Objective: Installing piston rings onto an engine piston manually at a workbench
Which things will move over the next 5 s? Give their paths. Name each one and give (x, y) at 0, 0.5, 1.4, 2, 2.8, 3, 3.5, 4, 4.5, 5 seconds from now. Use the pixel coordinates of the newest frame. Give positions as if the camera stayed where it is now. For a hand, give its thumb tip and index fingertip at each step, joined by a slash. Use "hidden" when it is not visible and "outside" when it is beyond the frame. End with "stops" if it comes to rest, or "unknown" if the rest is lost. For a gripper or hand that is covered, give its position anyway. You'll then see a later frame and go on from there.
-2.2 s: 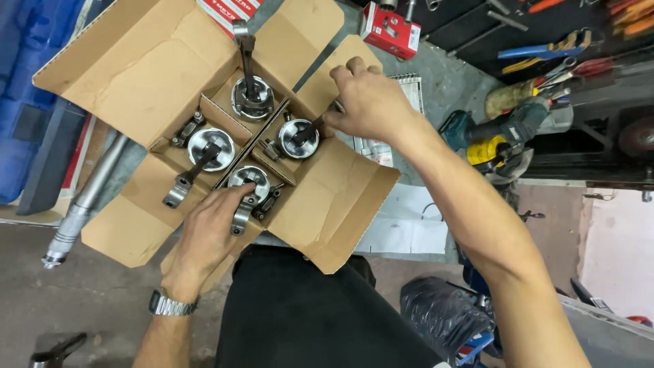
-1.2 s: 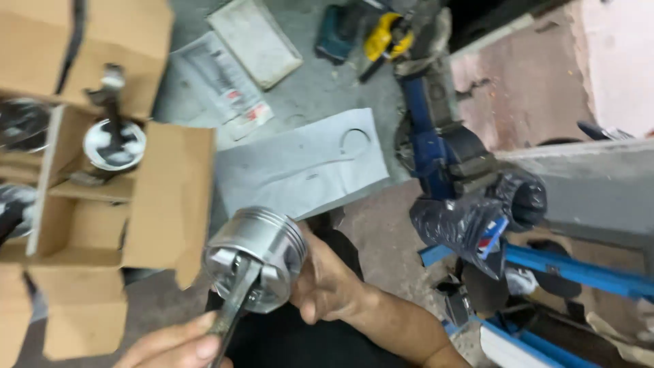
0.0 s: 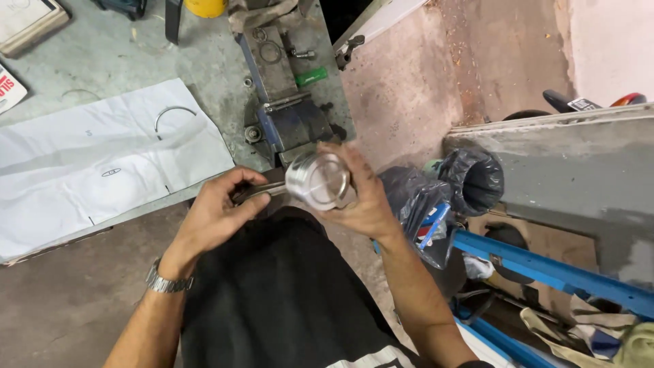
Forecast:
silver piston with connecting rod: (319, 180) (319, 166) (322, 169) (324, 164) (318, 167) stops
white paper ring sleeve: (107, 167) (107, 167) (107, 167) (107, 167) (94, 180) (119, 176) (118, 177) (134, 169) (133, 168) (132, 153)
thick black compression ring: (175, 119) (175, 119) (175, 119) (175, 119) (175, 119) (175, 119) (183, 155) hidden hidden hidden
steel vise handle: hidden hidden (306, 209) (333, 196) hidden hidden hidden hidden hidden hidden
left hand: (269, 201)/(267, 185) (274, 181)/(271, 171) (278, 174)/(273, 169) (278, 175)/(269, 161) (105, 130)/(102, 109) (49, 190)/(35, 158) (24, 189)/(23, 180) outside/(12, 172) (19, 183)/(31, 184) outside
right hand: (311, 207)/(340, 142) (313, 193)/(338, 121) (281, 256)/(270, 232) (326, 192)/(338, 185) (251, 228)/(270, 215) (207, 194)/(220, 198) (177, 175)/(174, 155) (177, 147)/(169, 127) (64, 185)/(67, 187) (71, 160)/(70, 164)

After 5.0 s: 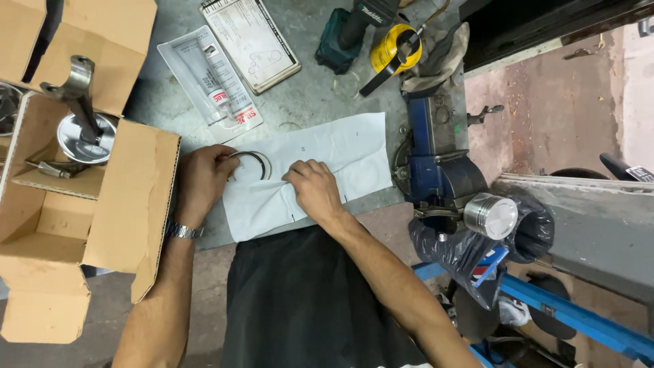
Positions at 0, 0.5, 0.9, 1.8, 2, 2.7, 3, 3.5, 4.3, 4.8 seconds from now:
white paper ring sleeve: (305, 174) (304, 177) (304, 180) (307, 177) (306, 178) (283, 170) stops
wavy oil expander ring: (251, 166) (253, 167) (303, 143) (340, 179) (355, 197) (459, 233) (508, 266) (525, 260) (497, 224) (497, 216)
left hand: (235, 158)/(236, 154) (230, 162)/(234, 157) (237, 170)/(250, 167) (244, 181)/(254, 170) (261, 200)/(254, 177) (443, 241)/(439, 231) (492, 267)/(486, 256) (520, 264)/(516, 258) (484, 226)/(478, 217) (483, 215)/(482, 205)
right hand: (292, 180)/(287, 182) (267, 168)/(273, 165) (321, 150)/(325, 151) (351, 169)/(353, 170) (374, 191)/(375, 193) (483, 255)/(472, 248) (531, 277)/(515, 261) (535, 249)/(529, 240) (516, 209)/(509, 207) (509, 202)/(498, 204)

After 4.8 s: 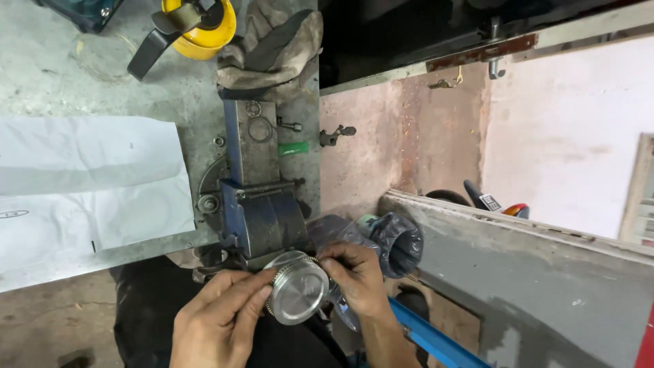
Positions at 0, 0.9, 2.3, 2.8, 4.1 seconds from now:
white paper ring sleeve: (87, 189) (87, 189) (24, 182) (6, 189) outside
left hand: (268, 292)/(275, 272) (269, 284)/(283, 262) outside outside outside
right hand: (324, 261)/(317, 259) (314, 309)/(316, 259) outside outside outside

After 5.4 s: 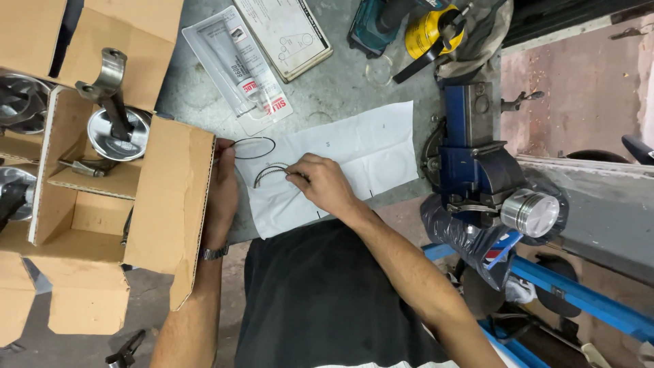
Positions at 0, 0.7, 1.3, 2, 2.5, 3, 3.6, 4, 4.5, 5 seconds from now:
white paper ring sleeve: (327, 166) (383, 183) stops
thin dark piston ring: (251, 148) (331, 192) (447, 266) (529, 272) (546, 273) (587, 239) (572, 232) (563, 221) (537, 221) (529, 221)
left hand: (229, 148)/(233, 143) (306, 194)/(301, 187) (431, 245)/(436, 250) (527, 256)/(527, 252) (538, 263)/(538, 255) (566, 242)/(579, 242) (565, 240)/(570, 230) (551, 221)/(562, 201) (509, 220)/(522, 200) (502, 220)/(513, 206)
right hand: (289, 174)/(286, 169) (348, 198)/(353, 187) (466, 269)/(462, 267) (537, 277)/(532, 274) (555, 273)/(549, 270) (581, 260)/(595, 254) (560, 248)/(576, 235) (554, 237)/(562, 224) (543, 238)/(556, 228) (537, 234)/(554, 223)

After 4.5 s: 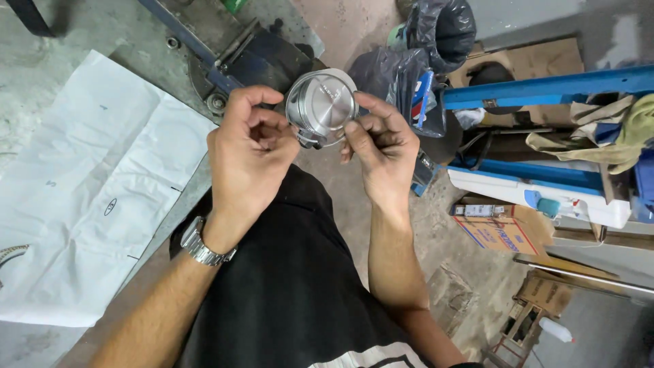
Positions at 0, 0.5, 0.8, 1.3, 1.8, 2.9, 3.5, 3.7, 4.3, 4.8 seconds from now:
thin dark piston ring: (323, 110) (322, 113) (320, 115) (321, 115) (322, 111) (321, 111) (332, 100) (346, 99) hidden hidden
left hand: (288, 136)/(277, 102) (290, 137)/(277, 116) (291, 134)/(282, 120) (301, 133)/(286, 122) (302, 136)/(287, 107) (303, 136)/(283, 97) (316, 128)/(318, 70) (334, 141)/(332, 72) (361, 119)/(374, 80) (348, 137)/(368, 87)
right hand: (349, 124)/(356, 100) (350, 117)/(354, 93) (351, 114)/(354, 91) (352, 110)/(354, 98) (349, 106)/(348, 81) (354, 89)/(347, 78) (369, 92)/(357, 84) (387, 106)/(377, 95) (417, 114)/(395, 110) (404, 119)/(379, 119)

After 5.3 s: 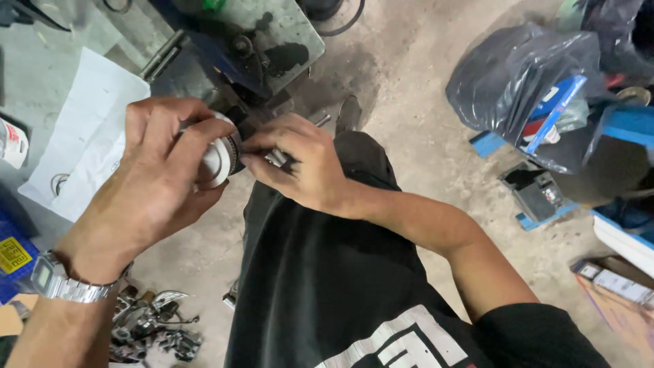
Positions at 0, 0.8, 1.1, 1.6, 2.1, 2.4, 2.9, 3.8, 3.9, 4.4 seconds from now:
white paper ring sleeve: (87, 133) (87, 133) (87, 133) (87, 133) (87, 133) (87, 133) (87, 133) (119, 143) (115, 143) (107, 152)
thin dark piston ring: (59, 184) (59, 184) (59, 184) (59, 184) (59, 184) (59, 184) (61, 180) (66, 181) (61, 185) (49, 196)
left hand: (212, 185)/(226, 124) (200, 185)/(198, 118) (203, 189)/(160, 121) (196, 187)/(139, 157) (189, 193)/(99, 131) (189, 203)/(99, 122) (44, 191)/(32, 185) (41, 194)/(38, 193) (41, 196)/(40, 194) (17, 206)/(22, 200)
right hand: (245, 158)/(246, 151) (228, 181)/(230, 130) (222, 174)/(222, 137) (209, 183)/(215, 135) (209, 180)/(212, 128) (239, 166)/(251, 109) (109, 237)/(112, 231) (57, 200)/(49, 188) (50, 199)/(49, 191) (31, 199)/(32, 189)

